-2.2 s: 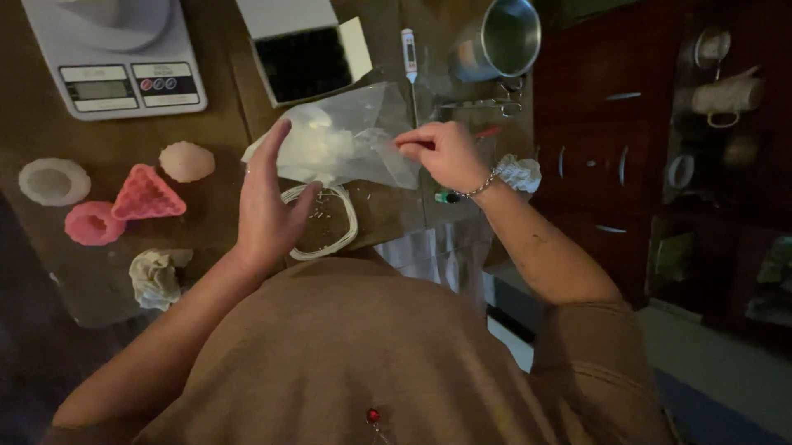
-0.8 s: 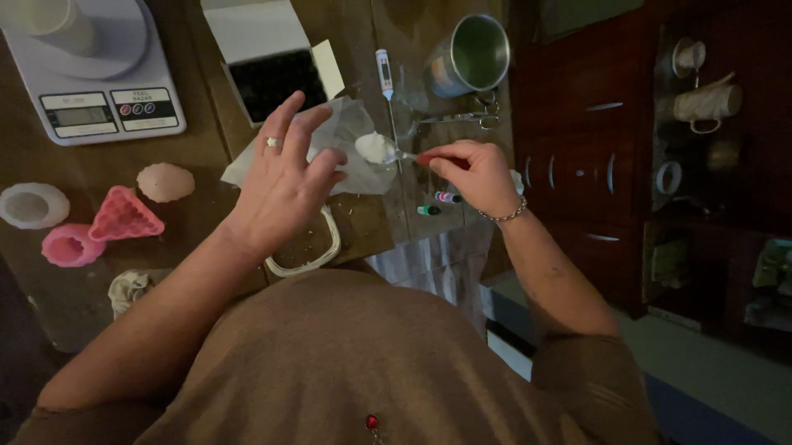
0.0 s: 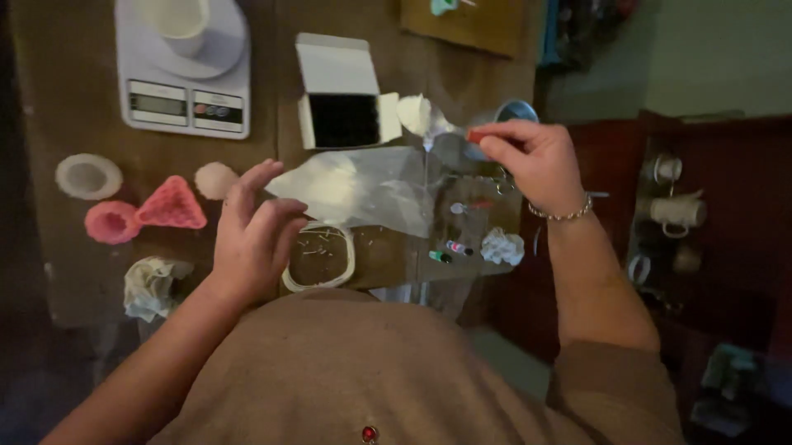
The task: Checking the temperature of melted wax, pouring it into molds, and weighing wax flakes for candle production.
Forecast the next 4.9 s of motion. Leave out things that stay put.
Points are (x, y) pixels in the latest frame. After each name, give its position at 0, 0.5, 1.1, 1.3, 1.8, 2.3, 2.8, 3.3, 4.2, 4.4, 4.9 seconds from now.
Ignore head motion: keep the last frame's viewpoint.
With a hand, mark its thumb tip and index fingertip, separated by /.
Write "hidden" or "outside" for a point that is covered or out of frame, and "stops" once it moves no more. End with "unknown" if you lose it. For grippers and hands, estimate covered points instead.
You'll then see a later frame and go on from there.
large spoon with red handle: (450, 127) (250, 2) outside outside outside outside outside (474, 131) (407, 191) (372, 187) (370, 197)
white plastic cup: (181, 22) (181, 22) (181, 22) (181, 22) (181, 22) (181, 22) (181, 22) (181, 22) (165, 5) (159, 28) (289, 221)
left hand: (302, 220)/(296, 204) (198, 238)/(179, 221) (172, 240)/(148, 224) (171, 240)/(146, 222) (172, 239)/(147, 221) (174, 241)/(147, 223) (184, 189)/(108, 141) (204, 74)/outside (182, 55)/(158, 15) (181, 74)/(160, 34) (311, 238)/(252, 180)
right hand: (488, 145)/(480, 133) (294, 10)/(285, 0) outside outside (273, 5)/outside (256, 3)/outside (287, 11)/(284, 7) (503, 154)/(499, 143) (422, 204)/(423, 197) (380, 196)/(373, 181) (412, 229)/(414, 209)

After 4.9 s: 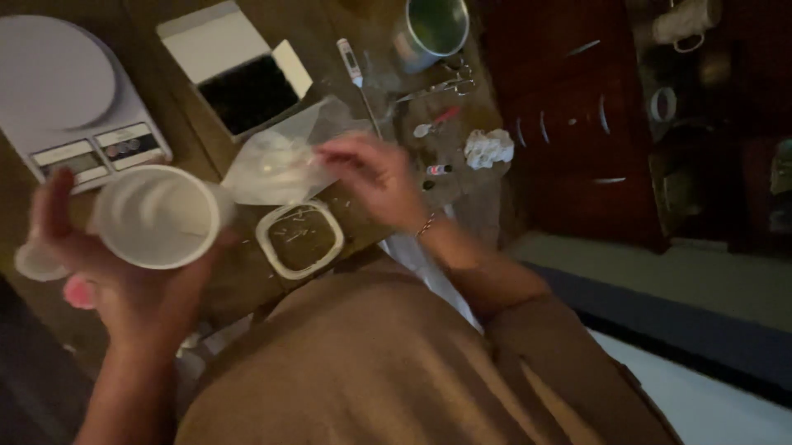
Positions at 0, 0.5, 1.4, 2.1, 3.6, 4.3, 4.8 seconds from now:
white plastic cup: (163, 216) (462, 81) (477, 9) (458, 14) (376, 206) (371, 187) (373, 183)
white digital probe thermometer: (353, 70) (353, 70) (353, 70) (353, 70) (353, 70) (337, 54) (578, 96)
left hand: (216, 224)/(61, 193) (515, 136)/(463, 36) (423, 213)/(402, 191) (422, 221)/(402, 197) (379, 220)/(361, 191) (377, 211)/(345, 178) (345, 257)/(342, 247)
right hand: (330, 170)/(322, 148) (458, 128)/(468, 87) (493, 35)/outside (471, 20)/outside (411, 149)/(404, 133) (332, 63)/(341, 45) (557, 32)/(562, 41)

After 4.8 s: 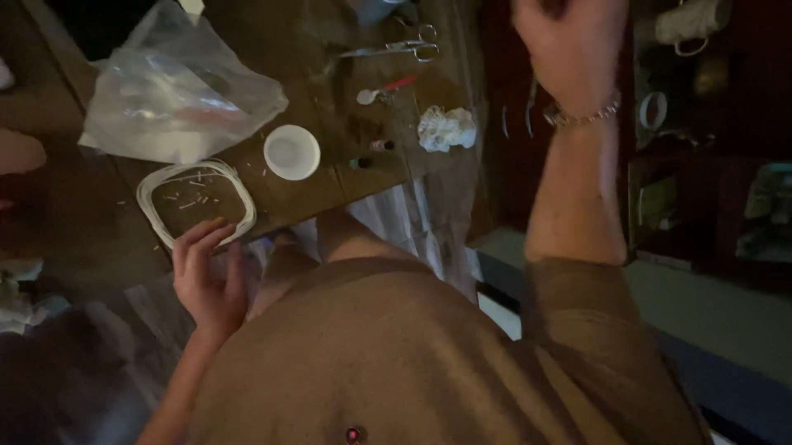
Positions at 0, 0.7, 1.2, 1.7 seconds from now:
white digital probe thermometer: (535, 80) (465, 21) (438, 11) (518, 8)
metal melting pot: (375, 7) (375, 7) (375, 7) outside
crumpled white paper towel: (447, 129) (447, 129) (447, 129) (469, 148)
left hand: (236, 243)/(230, 230) (413, 201)/(409, 193) (468, 183)/(463, 157) (465, 169)/(471, 148)
right hand: outside/(524, 6) (443, 36)/(439, 28) (417, 29)/(410, 42) (492, 9)/(491, 26)

